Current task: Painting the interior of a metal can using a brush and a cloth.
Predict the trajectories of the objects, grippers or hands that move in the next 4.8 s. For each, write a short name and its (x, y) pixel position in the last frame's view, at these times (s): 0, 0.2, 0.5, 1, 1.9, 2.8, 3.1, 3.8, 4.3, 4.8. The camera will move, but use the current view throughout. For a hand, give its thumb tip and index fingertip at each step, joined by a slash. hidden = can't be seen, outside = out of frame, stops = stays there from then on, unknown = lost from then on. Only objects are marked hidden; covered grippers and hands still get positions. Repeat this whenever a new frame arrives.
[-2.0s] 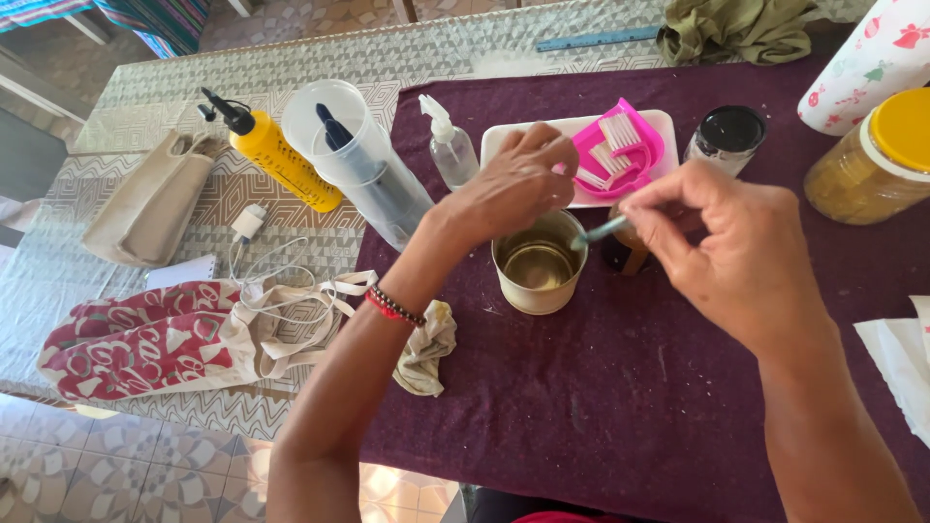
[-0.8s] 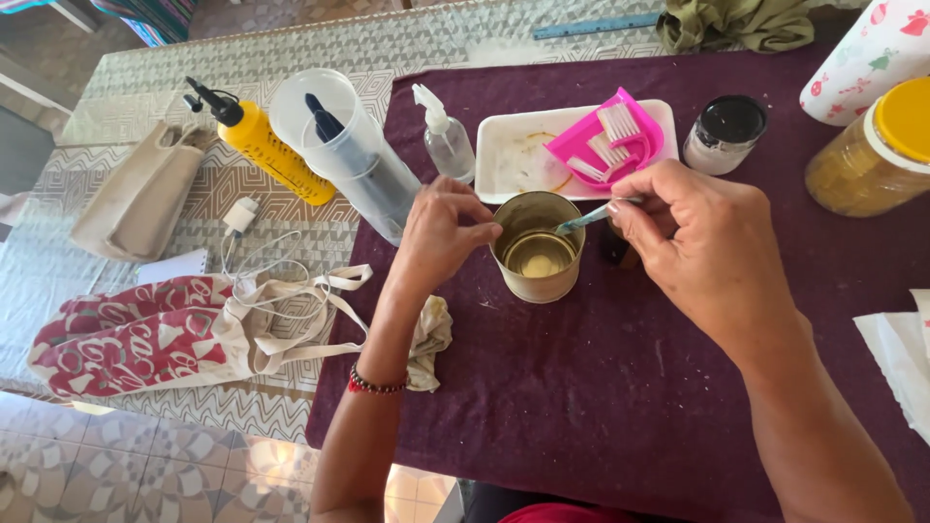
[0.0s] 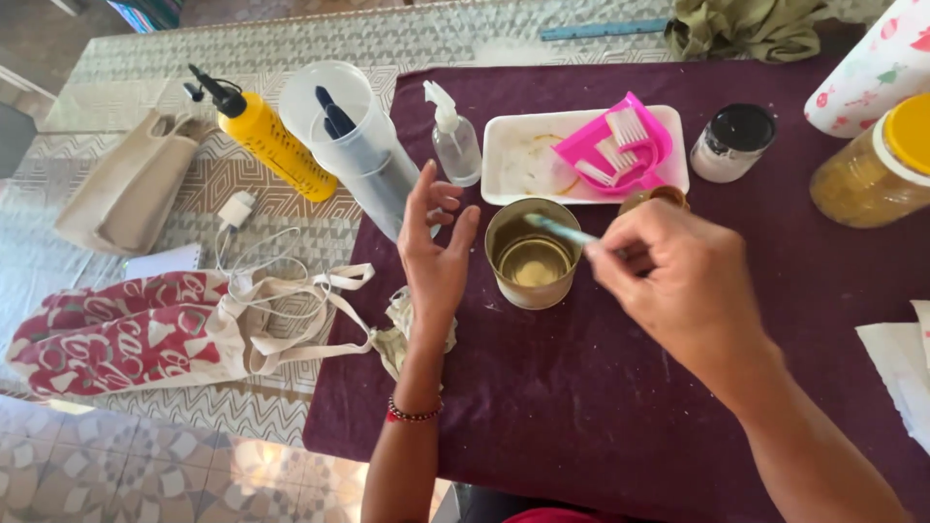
teal paintbrush: (575, 237) (553, 246) (539, 241) (534, 245) (557, 231) (545, 234) (558, 235) (559, 238) (541, 233) (530, 242)
left hand: (472, 210)/(431, 165) (486, 220)/(434, 171) (495, 224)/(440, 169) (496, 224)/(444, 170) (493, 228)/(448, 175) stops
right hand: (592, 245)/(608, 252) (565, 249)/(581, 255) (551, 240)/(567, 253) (542, 243)/(558, 254) (563, 228)/(576, 251) (552, 241)/(562, 269) (569, 243)/(577, 275) (571, 248)/(575, 278) (549, 232)/(563, 255) (538, 241)/(555, 257)

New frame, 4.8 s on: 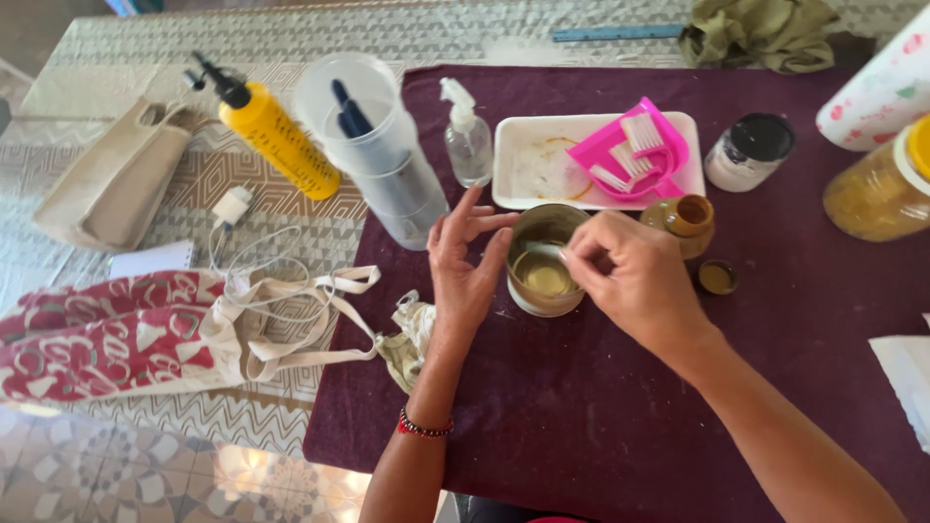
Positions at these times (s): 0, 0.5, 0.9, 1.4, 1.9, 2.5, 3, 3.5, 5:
teal paintbrush: (555, 251) (564, 260) (556, 266) (550, 267) (554, 263) (590, 228) (557, 261) (571, 228) (546, 255)
right hand: (564, 250)/(582, 267) (571, 250)/(591, 274) (570, 260)/(588, 276) (562, 263)/(583, 274) (559, 261)/(581, 278) (594, 214)/(598, 226) (556, 255)/(551, 257) (571, 232)/(569, 230) (552, 246)/(544, 251)

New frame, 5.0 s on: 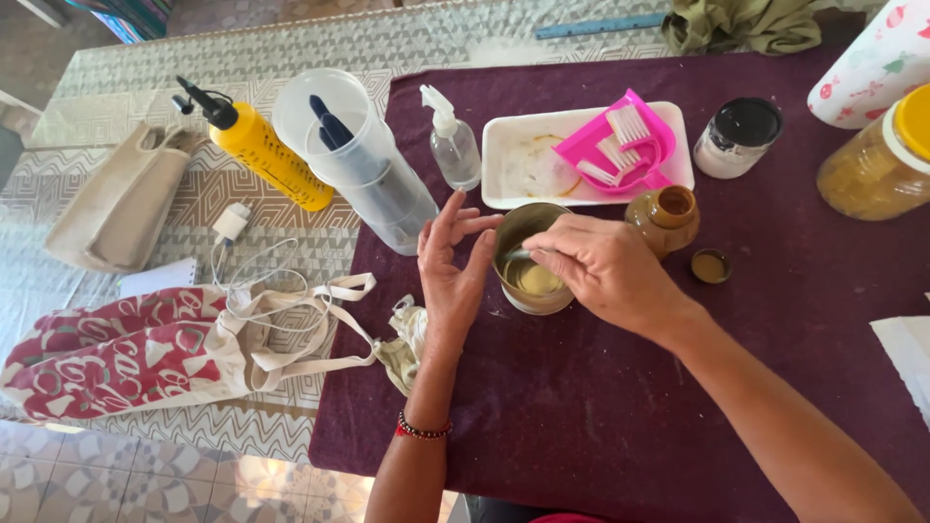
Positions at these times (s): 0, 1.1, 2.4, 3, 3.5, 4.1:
teal paintbrush: (526, 254) (525, 247) (622, 183) (608, 274) (692, 297) (714, 334)
stained off-white cloth: (404, 344) (404, 344) (404, 344) (443, 320) (607, 368) (661, 350)
left hand: (495, 234)/(461, 188) (495, 233)/(461, 188) (466, 302)/(437, 270) (439, 289)/(414, 339) (607, 368)/(590, 350) (632, 351)/(609, 336)
right hand: (530, 245)/(524, 250) (524, 243)/(518, 250) (679, 159)/(661, 162) (655, 292)/(634, 267) (734, 323)/(725, 287) (753, 332)/(743, 320)

